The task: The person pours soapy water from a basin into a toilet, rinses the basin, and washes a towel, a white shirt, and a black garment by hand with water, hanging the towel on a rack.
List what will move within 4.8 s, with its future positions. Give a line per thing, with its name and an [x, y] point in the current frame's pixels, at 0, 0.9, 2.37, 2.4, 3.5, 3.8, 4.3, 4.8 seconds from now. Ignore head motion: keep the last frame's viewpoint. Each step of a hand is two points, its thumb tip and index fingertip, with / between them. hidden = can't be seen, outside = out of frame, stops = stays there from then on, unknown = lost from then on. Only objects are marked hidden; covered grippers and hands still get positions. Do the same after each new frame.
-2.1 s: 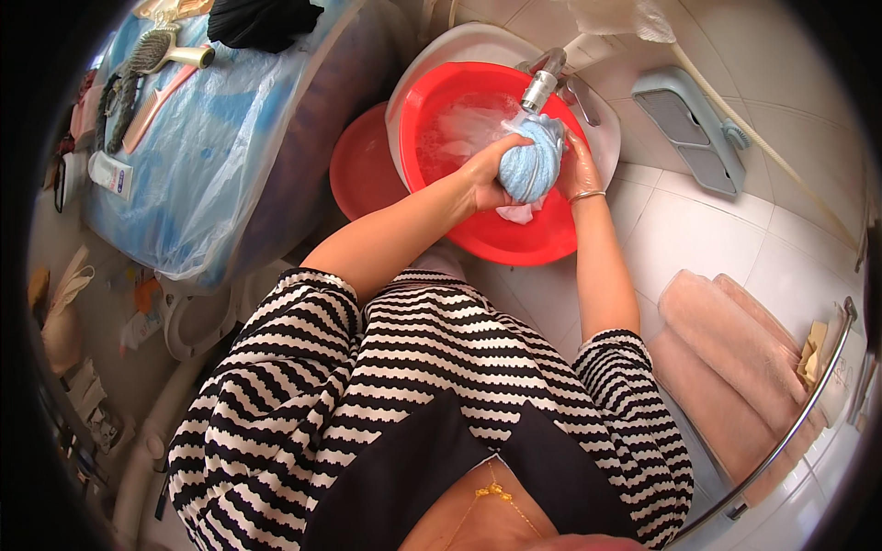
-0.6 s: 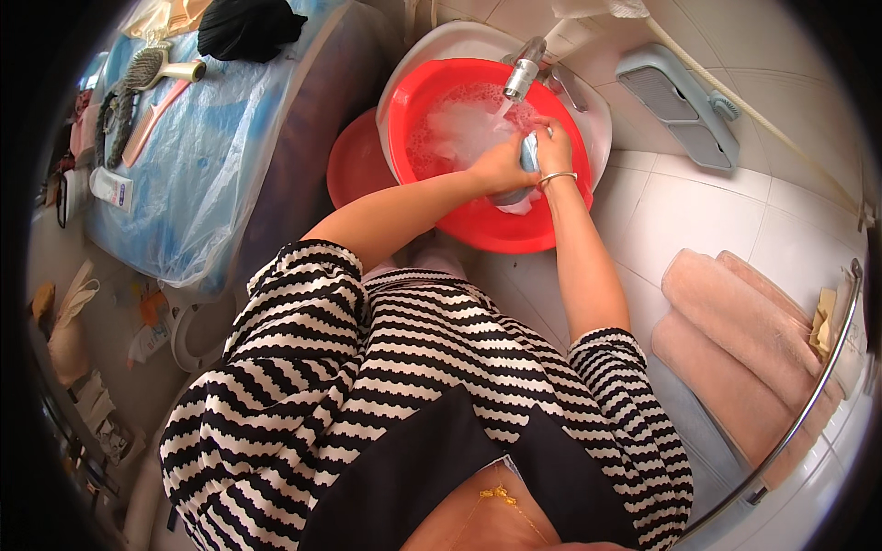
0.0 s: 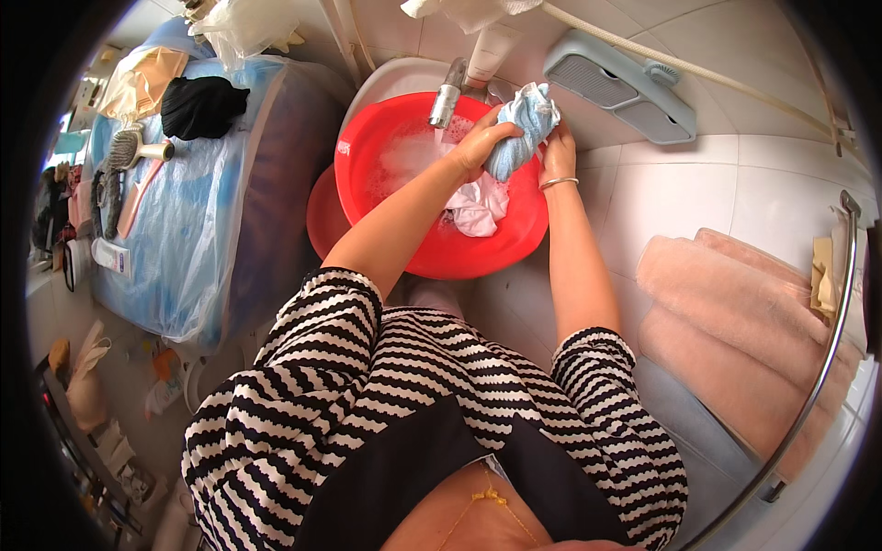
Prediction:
light blue towel: [521, 131] [526, 152] [478, 186] [479, 187] [515, 175] [526, 223] [488, 182] [459, 187]
left hand: [521, 127]/[524, 114] [514, 136]/[542, 146] [500, 180]/[488, 148] [499, 178]/[489, 150] [515, 182]/[510, 133] [521, 242]/[533, 239] [500, 253]/[502, 247] [468, 239]/[479, 233]
right hand: [551, 119]/[540, 110] [568, 131]/[540, 116] [471, 127]/[476, 130] [472, 127]/[476, 129] [545, 163]/[527, 152] [518, 148]/[499, 149] [462, 149]/[443, 153] [445, 150]/[440, 155]

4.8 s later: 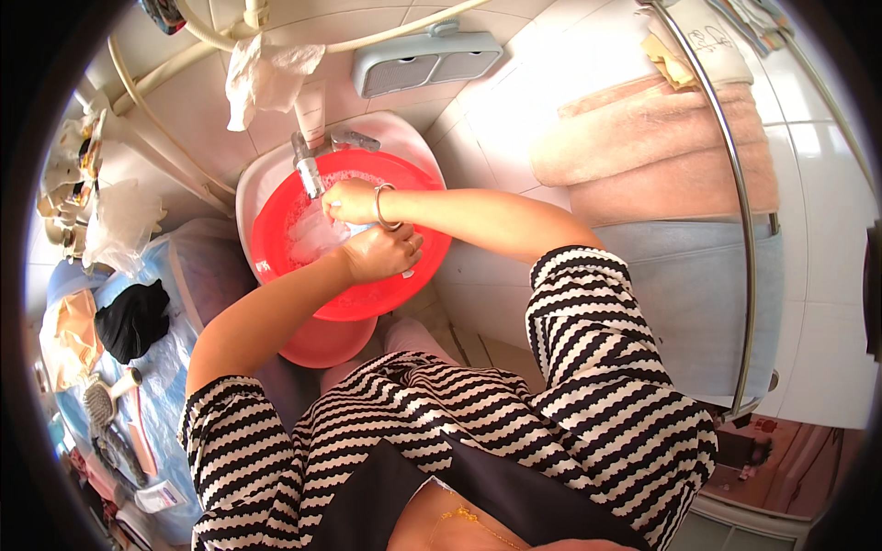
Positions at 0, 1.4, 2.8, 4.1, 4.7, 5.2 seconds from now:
light blue towel: [361, 230] [579, 332] [628, 392] [558, 372] [707, 394] [687, 267]
left hand: [399, 260]/[402, 249] [592, 326]/[591, 313] [557, 329]/[550, 324] [579, 357]/[557, 347] [806, 298]/[785, 272] [746, 209]/[728, 181]
right hand: [330, 213]/[330, 220] [596, 336]/[594, 309] [723, 401]/[718, 372] [611, 396]/[610, 380] [748, 423]/[762, 403] [738, 320]/[742, 295]

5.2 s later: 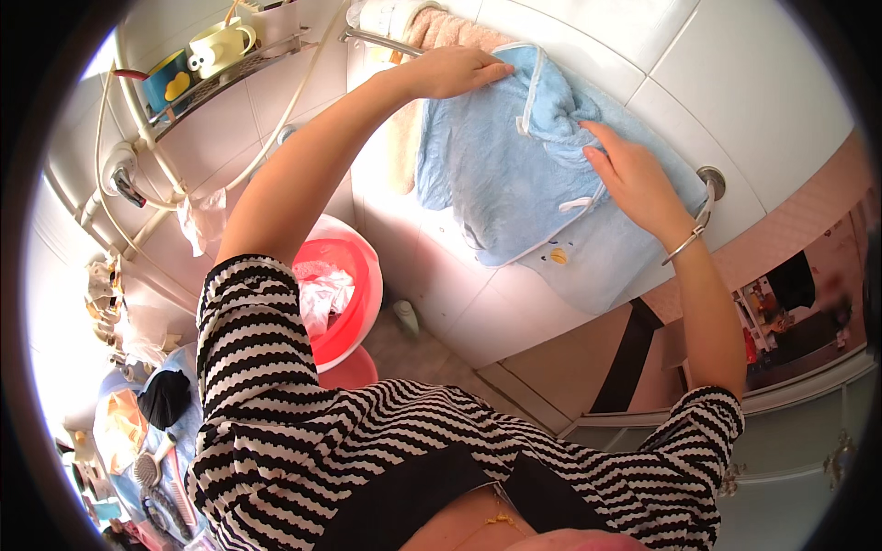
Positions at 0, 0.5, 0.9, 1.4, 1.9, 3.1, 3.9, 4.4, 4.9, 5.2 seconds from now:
light blue towel: [507, 158] [489, 183] [517, 167] [453, 139] [446, 123] [467, 146] [486, 144] [483, 136] [483, 150] [470, 166]
left hand: [509, 73]/[502, 72] [521, 61]/[508, 74] [446, 77]/[444, 92] [387, 28]/[387, 35] [365, 31]/[365, 38] [347, 43]/[351, 36] [375, 154]/[376, 153] [384, 61]/[380, 81] [372, 165]/[376, 171] [343, 166]/[351, 173]
right hand: [592, 153]/[586, 133] [608, 179]/[591, 166] [650, 167]/[652, 162] [566, 136]/[555, 125] [536, 114]/[527, 104] [533, 135]/[517, 99] [508, 204]/[509, 202] [534, 144]/[545, 135] [482, 217]/[495, 200] [488, 235]/[487, 230]

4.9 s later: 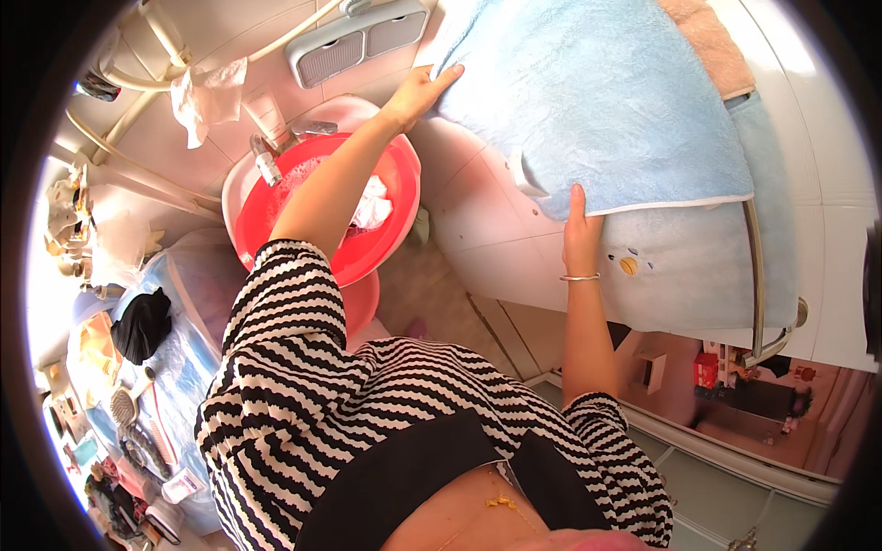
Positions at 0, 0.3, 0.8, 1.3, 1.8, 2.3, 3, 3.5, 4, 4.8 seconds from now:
light blue towel: [590, 103] [574, 117] [564, 105] [577, 98] [563, 103] [555, 106] [604, 91] [570, 87] [585, 93] [585, 93]
white shirt with black print: [369, 204] [369, 204] [369, 204] [369, 204] [369, 204] [369, 204] [369, 204] [369, 204] [369, 204] [334, 209]
left hand: [462, 71]/[459, 75] [427, 61]/[432, 71] [405, 67]/[416, 61] [473, 13]/[457, 31] [417, 86]/[419, 88] [379, 64]/[381, 78] [416, 124]/[417, 118] [523, 235]/[532, 215] [500, 277]/[504, 267] [319, 219]/[317, 203]
right hand: [577, 189]/[593, 173] [581, 218]/[576, 206] [605, 199]/[608, 173] [612, 169]/[617, 151] [536, 201]/[545, 182] [531, 224]/[514, 236] [506, 266]/[498, 263] [582, 198]/[591, 166] [542, 212]/[531, 200] [355, 193]/[341, 176]

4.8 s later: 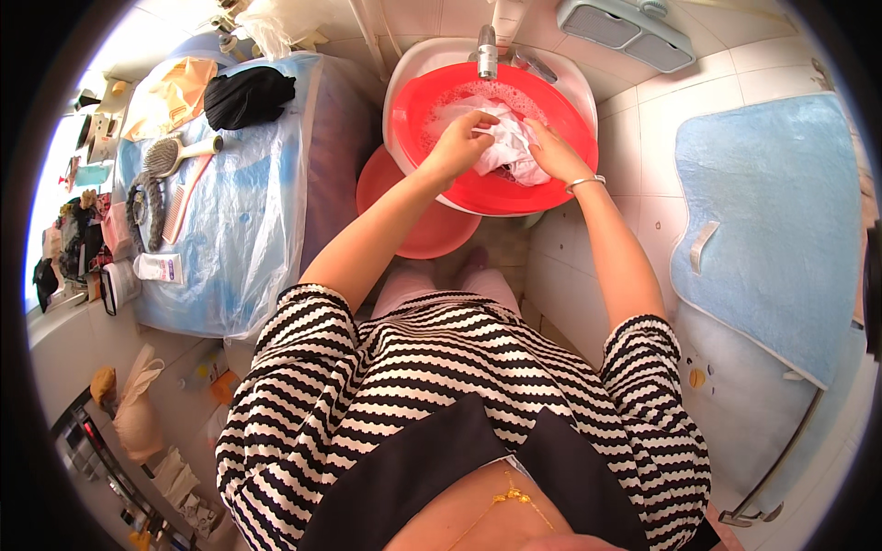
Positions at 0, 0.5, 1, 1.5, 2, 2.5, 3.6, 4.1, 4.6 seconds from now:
white shirt with black print: [503, 142] [481, 123] [491, 121] [495, 116] [507, 120] [515, 118] [538, 81] [485, 37] [512, 36]
left hand: [493, 139]/[499, 125] [457, 103]/[461, 113] [471, 112]/[489, 117] [460, 116]/[456, 115] [451, 101]/[445, 101] [474, 75]/[477, 65] [456, 12]/[465, 35] outside outside
right hand: [528, 144]/[525, 121] [483, 128]/[477, 117] [453, 144]/[462, 114] [503, 104]/[504, 102] [539, 121]/[544, 120] [539, 87]/[524, 68] [597, 63]/[572, 57] [574, 91]/[564, 84] [734, 17]/outside

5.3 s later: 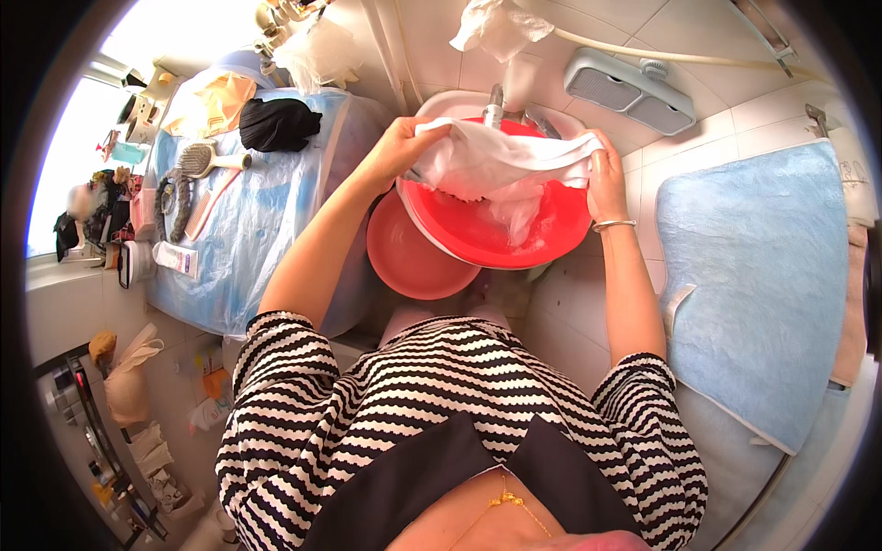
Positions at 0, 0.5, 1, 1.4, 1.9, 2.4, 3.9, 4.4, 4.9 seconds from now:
white shirt with black print: [503, 163] [536, 97] [488, 199] [489, 195] [531, 133] [533, 133] [495, 197] [520, 167] [538, 118]
left hand: [445, 129]/[449, 138] outside [472, 206]/[478, 185] [479, 204]/[483, 198] [564, 58]/[572, 49] outside [478, 213]/[480, 199] [539, 160]/[538, 141] [554, 73]/[559, 68]
right hand: [591, 145]/[577, 134] [696, 38]/[686, 12] [501, 199]/[489, 182] [498, 192]/[494, 189] [608, 74]/[599, 59] outside [505, 209]/[505, 208] [543, 136]/[536, 131] [493, 171]/[491, 167]

